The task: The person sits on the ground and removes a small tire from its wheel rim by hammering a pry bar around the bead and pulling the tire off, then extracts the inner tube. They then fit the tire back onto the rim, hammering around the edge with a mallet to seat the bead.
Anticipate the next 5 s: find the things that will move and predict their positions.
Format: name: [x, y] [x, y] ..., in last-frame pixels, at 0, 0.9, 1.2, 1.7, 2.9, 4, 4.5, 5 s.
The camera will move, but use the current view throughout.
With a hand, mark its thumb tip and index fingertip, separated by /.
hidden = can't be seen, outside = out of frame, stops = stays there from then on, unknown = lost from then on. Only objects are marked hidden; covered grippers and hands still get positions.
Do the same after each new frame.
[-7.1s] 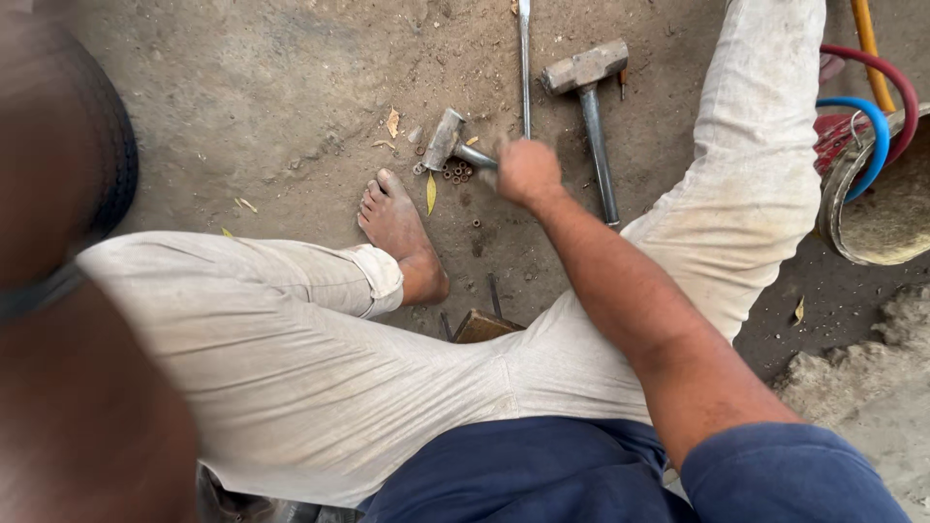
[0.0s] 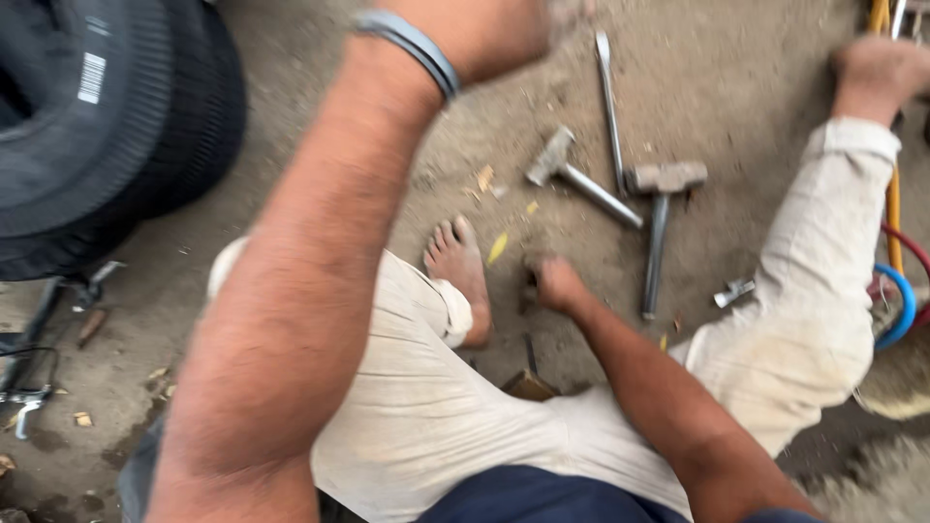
large sledge hammer with rusty head: [666, 182] [666, 182] [666, 182] [666, 182] [694, 178] hidden hidden hidden
left hand: [579, 10]/[528, 5] [563, 46]/outside [534, 79]/[512, 41] [479, 162]/[475, 131] outside outside outside outside
right hand: [518, 294]/[522, 271] [672, 203]/[671, 195] outside [689, 268]/[689, 264] outside unknown

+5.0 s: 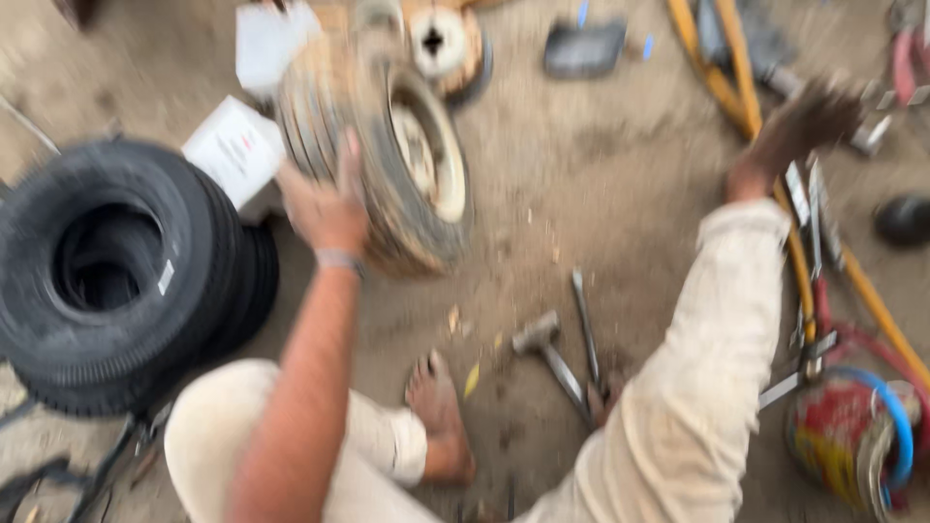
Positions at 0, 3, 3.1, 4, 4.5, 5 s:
worn tire on white wheel rim: [385, 148] [407, 237] [407, 237] [407, 237] [407, 237] [413, 258]
left hand: [351, 143]/[291, 138] outside outside [269, 509]/[214, 518] [337, 235]/[316, 230] [458, 341]/[464, 281]

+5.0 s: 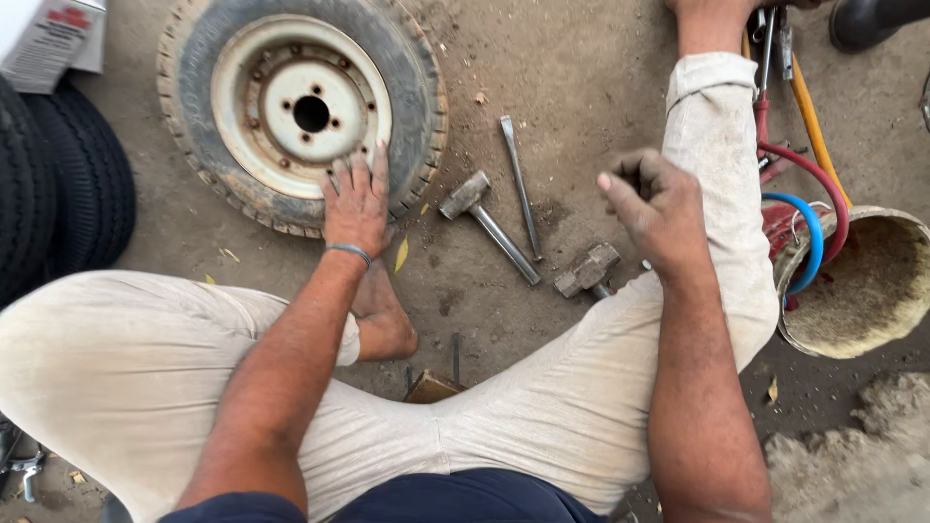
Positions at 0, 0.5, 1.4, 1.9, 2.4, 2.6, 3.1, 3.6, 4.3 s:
small steel-handled hammer: [485, 219] [485, 219] [485, 219] [485, 219] [485, 219] [485, 219] [486, 200] [551, 234] [537, 187]
steel pry bar: [520, 189] [520, 189] [546, 141] [460, 92] [455, 100] [445, 102] [439, 78] [432, 80] [448, 92]
worn tire on white wheel rim: [307, 110] [303, 91] [293, 42] stops
right hand: [602, 182]/[609, 182] [671, 172]/[670, 179] [652, 147]/[649, 152] [627, 161]/[627, 163] [530, 204]/[545, 193] [502, 229]/[521, 205] [500, 206]/[512, 198] [544, 168]/[549, 184] [526, 178]/[534, 202]

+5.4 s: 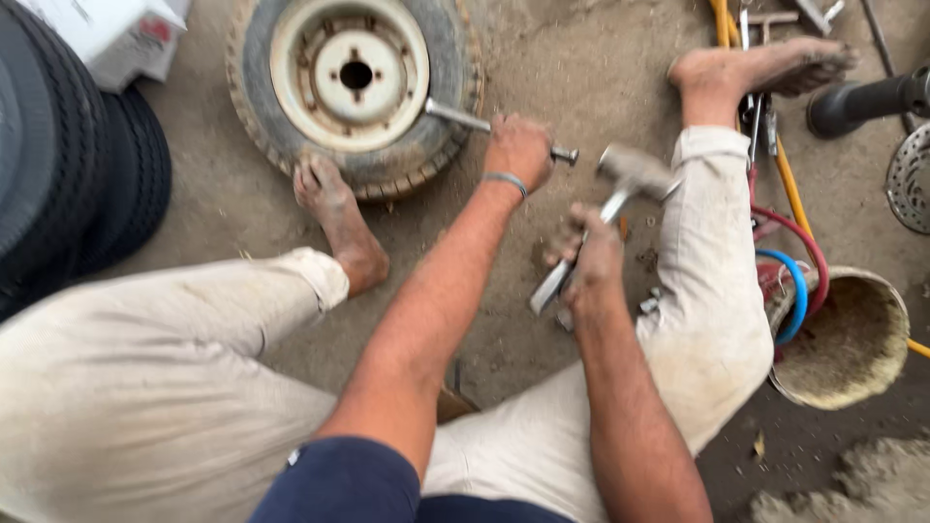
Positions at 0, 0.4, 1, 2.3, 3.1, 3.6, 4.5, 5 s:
small steel-handled hammer: [616, 202] [727, 224] hidden [783, 126] [827, 181] [583, 195] [604, 208] outside
steel pry bar: [501, 131] [483, 143] [514, 98] [492, 126] [483, 136] [471, 149] [453, 166] [480, 126]
left hand: [540, 147]/[542, 144] [527, 174]/[519, 169] [560, 84]/[561, 93] [539, 121]/[535, 125] [537, 134]/[534, 133] [523, 156]/[524, 155] [470, 180]/[473, 146] [476, 148]/[422, 100]
right hand: [585, 204]/[588, 221] [697, 181]/[686, 205] [856, 53]/[852, 63] [735, 108]/[733, 117] [779, 69]/[771, 96] [558, 198]/[565, 210] [563, 219]/[570, 237] outside/[897, 254]

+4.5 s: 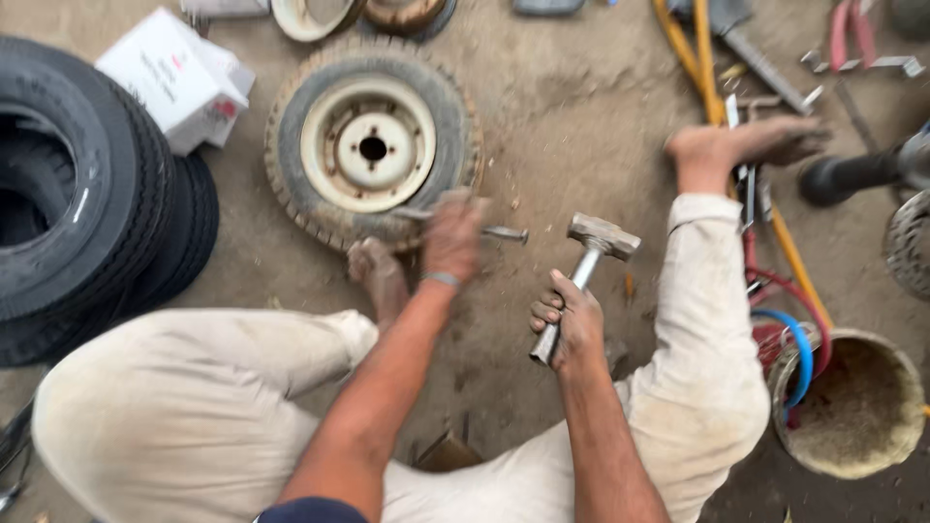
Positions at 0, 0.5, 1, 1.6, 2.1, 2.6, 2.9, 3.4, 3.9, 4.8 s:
small steel-handled hammer: [589, 263] [924, 391] [916, 372] outside [739, 279] [539, 297] [610, 267] [825, 344] [701, 300] [565, 288]
steel pry bar: [459, 224] [486, 189] [498, 211] [487, 220] [472, 224] [458, 230] [449, 228] [505, 191] [494, 217] [457, 236]
left hand: [475, 236]/[478, 206] [482, 208]/[435, 166] [533, 218]/[527, 217] [521, 233]/[515, 228] [513, 239]/[514, 239] [504, 248]/[505, 244] [442, 242]/[422, 188] [482, 210]/[444, 161] [531, 229]/[523, 227] [497, 249]/[506, 244]
right hand: [560, 274]/[567, 291] [895, 301]/[866, 311] [726, 182]/[731, 197] outside [691, 262]/[694, 271] [531, 286]/[540, 302] [590, 266]/[588, 285] [784, 301]/[770, 315] [685, 273]/[693, 288] [535, 294]/[542, 301]

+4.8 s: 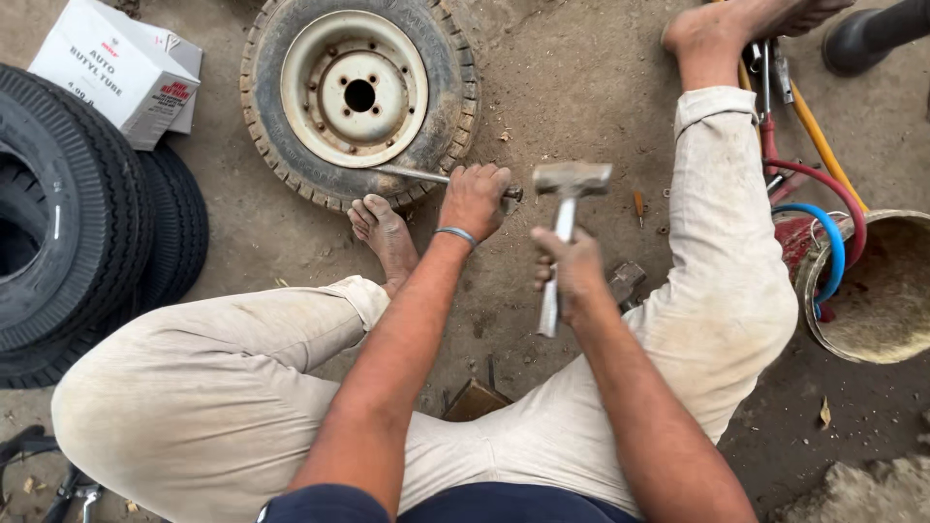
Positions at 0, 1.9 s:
steel pry bar: [448, 180] [482, 162]
left hand: [491, 187]/[500, 180] [523, 172]/[523, 170]
right hand: [535, 227]/[543, 233] [804, 30]/[793, 60]

